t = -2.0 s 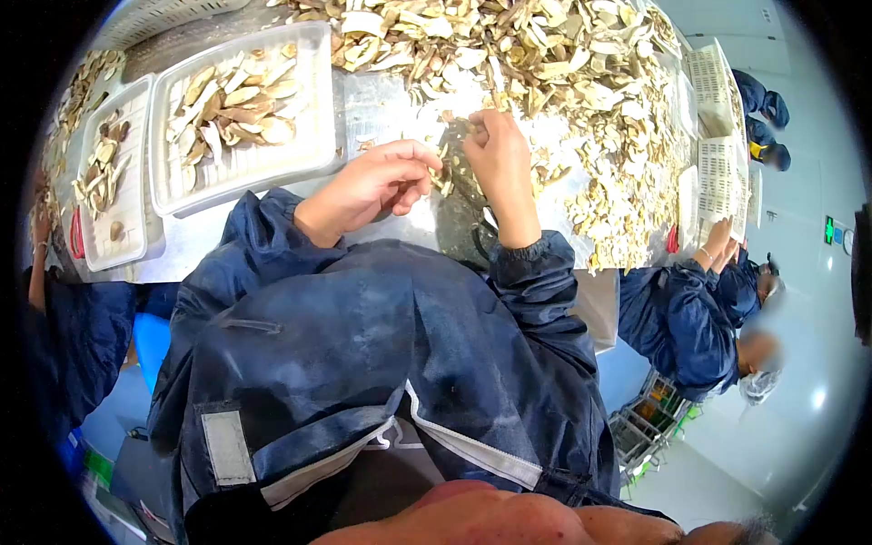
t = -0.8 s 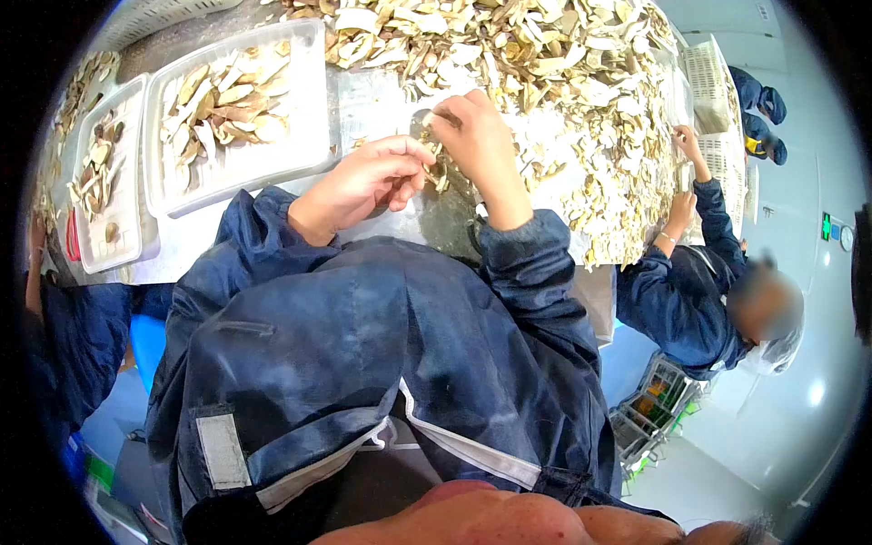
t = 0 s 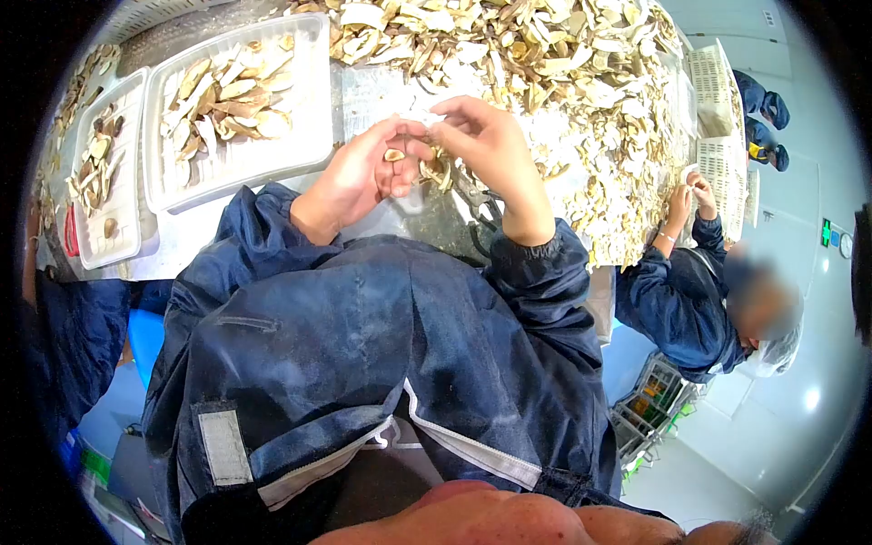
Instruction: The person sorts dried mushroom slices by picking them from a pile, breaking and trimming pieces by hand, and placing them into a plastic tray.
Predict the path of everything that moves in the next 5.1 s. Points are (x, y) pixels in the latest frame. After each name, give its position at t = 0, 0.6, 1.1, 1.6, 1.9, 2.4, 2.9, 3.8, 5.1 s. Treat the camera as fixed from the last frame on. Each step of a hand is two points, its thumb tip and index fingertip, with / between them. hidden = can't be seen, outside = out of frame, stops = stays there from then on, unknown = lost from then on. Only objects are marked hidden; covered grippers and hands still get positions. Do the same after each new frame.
left hand: (405, 128)/(425, 134) (393, 118)/(419, 132) (394, 126)/(418, 132) (393, 127)/(415, 135) (390, 114)/(421, 122) (383, 119)/(407, 121) (382, 118)/(407, 125) (403, 128)/(423, 133) (384, 113)/(421, 131)
right hand: (441, 122)/(443, 109) (435, 124)/(443, 124) (451, 104)/(463, 106) (450, 87)/(466, 74) (431, 118)/(443, 98) (438, 92)/(446, 83) (419, 70)/(441, 64) (447, 88)/(452, 85) (456, 102)/(468, 97)

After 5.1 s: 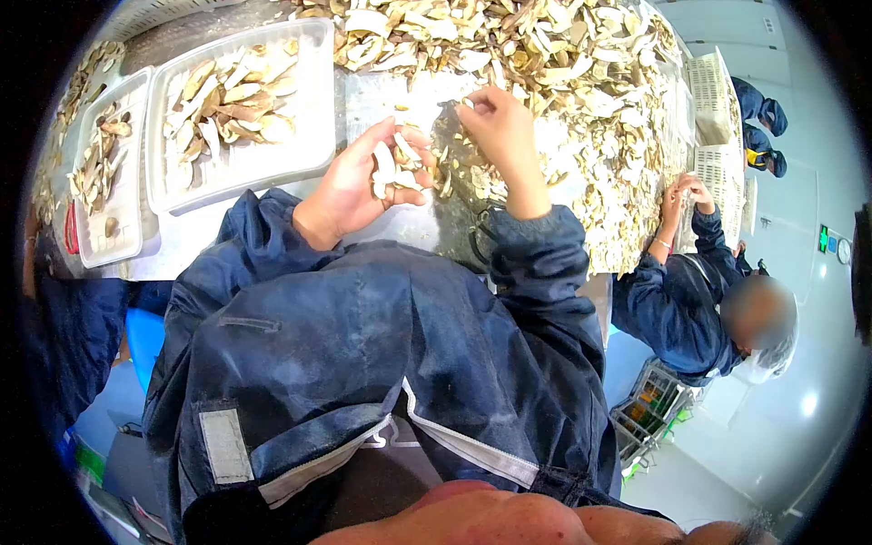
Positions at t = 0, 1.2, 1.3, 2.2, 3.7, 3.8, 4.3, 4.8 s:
black-handled metal scissors: (470, 208) (470, 208) (470, 208) (477, 224) (417, 227) stops
handful of dried mushroom slices: (395, 166) (393, 178) (391, 177) (398, 180) (269, 140) (250, 134) (217, 96) hidden
left hand: (388, 121)/(423, 140) (415, 148)/(420, 147) (413, 148)/(415, 148) (425, 162)/(423, 159) (284, 115)/(294, 92) (260, 111)/(268, 89) (235, 91)/(229, 76) (267, 83)/(241, 48)
right hand: (458, 111)/(470, 106) (446, 176)/(455, 159) (477, 207)/(489, 184) (457, 259)/(478, 213) (430, 258)/(438, 228) (431, 252)/(438, 222) (442, 155)/(448, 139) (578, 152)/(594, 138)

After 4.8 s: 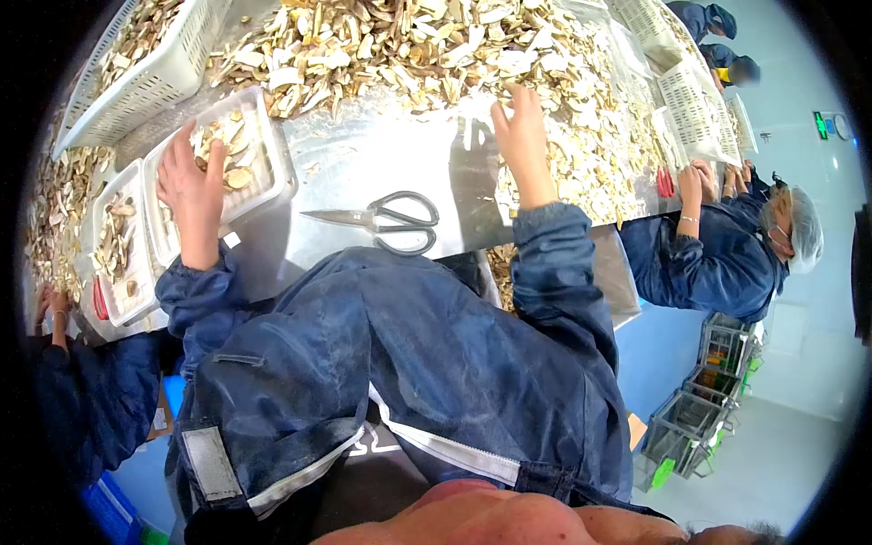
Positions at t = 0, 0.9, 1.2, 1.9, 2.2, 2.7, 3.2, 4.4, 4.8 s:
handful of dried mushroom slices: hidden hidden hidden (380, 144) (348, 168) (344, 169) (344, 171) stops
left hand: (215, 142)/(191, 124) (366, 153)/(371, 137) (366, 151)/(373, 140) (350, 139)/(372, 136) (350, 141)/(370, 146) (349, 141)/(361, 150) (352, 141)/(362, 153) (357, 148)/(375, 148) (359, 155)/(372, 151)
right hand: (497, 107)/(508, 89) (424, 126)/(420, 111) (408, 124)/(425, 121) (390, 142)/(396, 141) (398, 130)/(416, 126) (436, 139)/(450, 132) (420, 131)/(429, 129) (421, 107)/(432, 106) (414, 119)/(425, 114)

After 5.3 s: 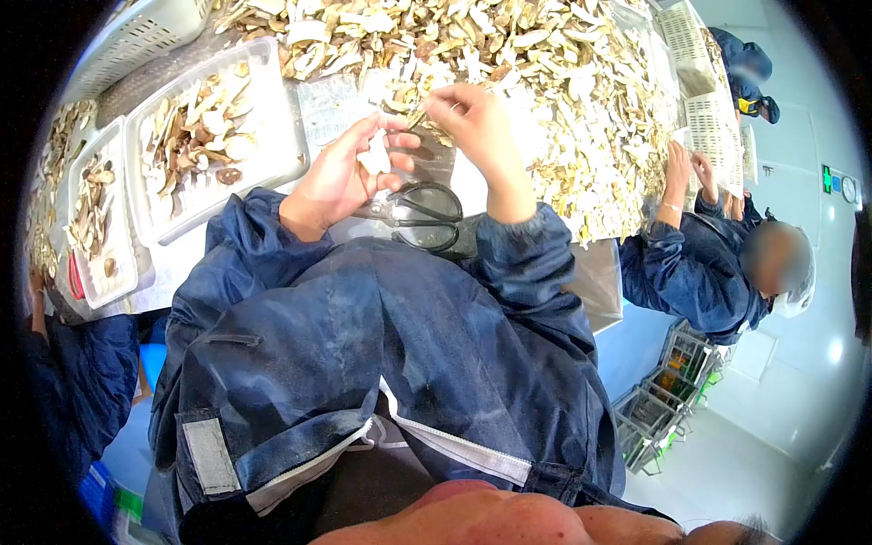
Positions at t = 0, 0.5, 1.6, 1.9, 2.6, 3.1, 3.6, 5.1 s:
black-handled metal scissors: (391, 213) (391, 213) (469, 206) (444, 202) (439, 206) stops
left hand: (383, 122)/(408, 125) (390, 134)/(401, 131) (392, 140)/(389, 139) (403, 154)/(399, 157) (374, 129)/(374, 134) (377, 138)/(383, 132) (385, 140)/(390, 139) (379, 126)/(385, 125)
right hand: (434, 107)/(435, 104) (434, 119)/(433, 128) (448, 229)/(463, 195) (426, 222)/(440, 196) (440, 224)/(451, 198) (471, 130)/(482, 127) (468, 137)/(465, 141) (402, 141)/(406, 124)

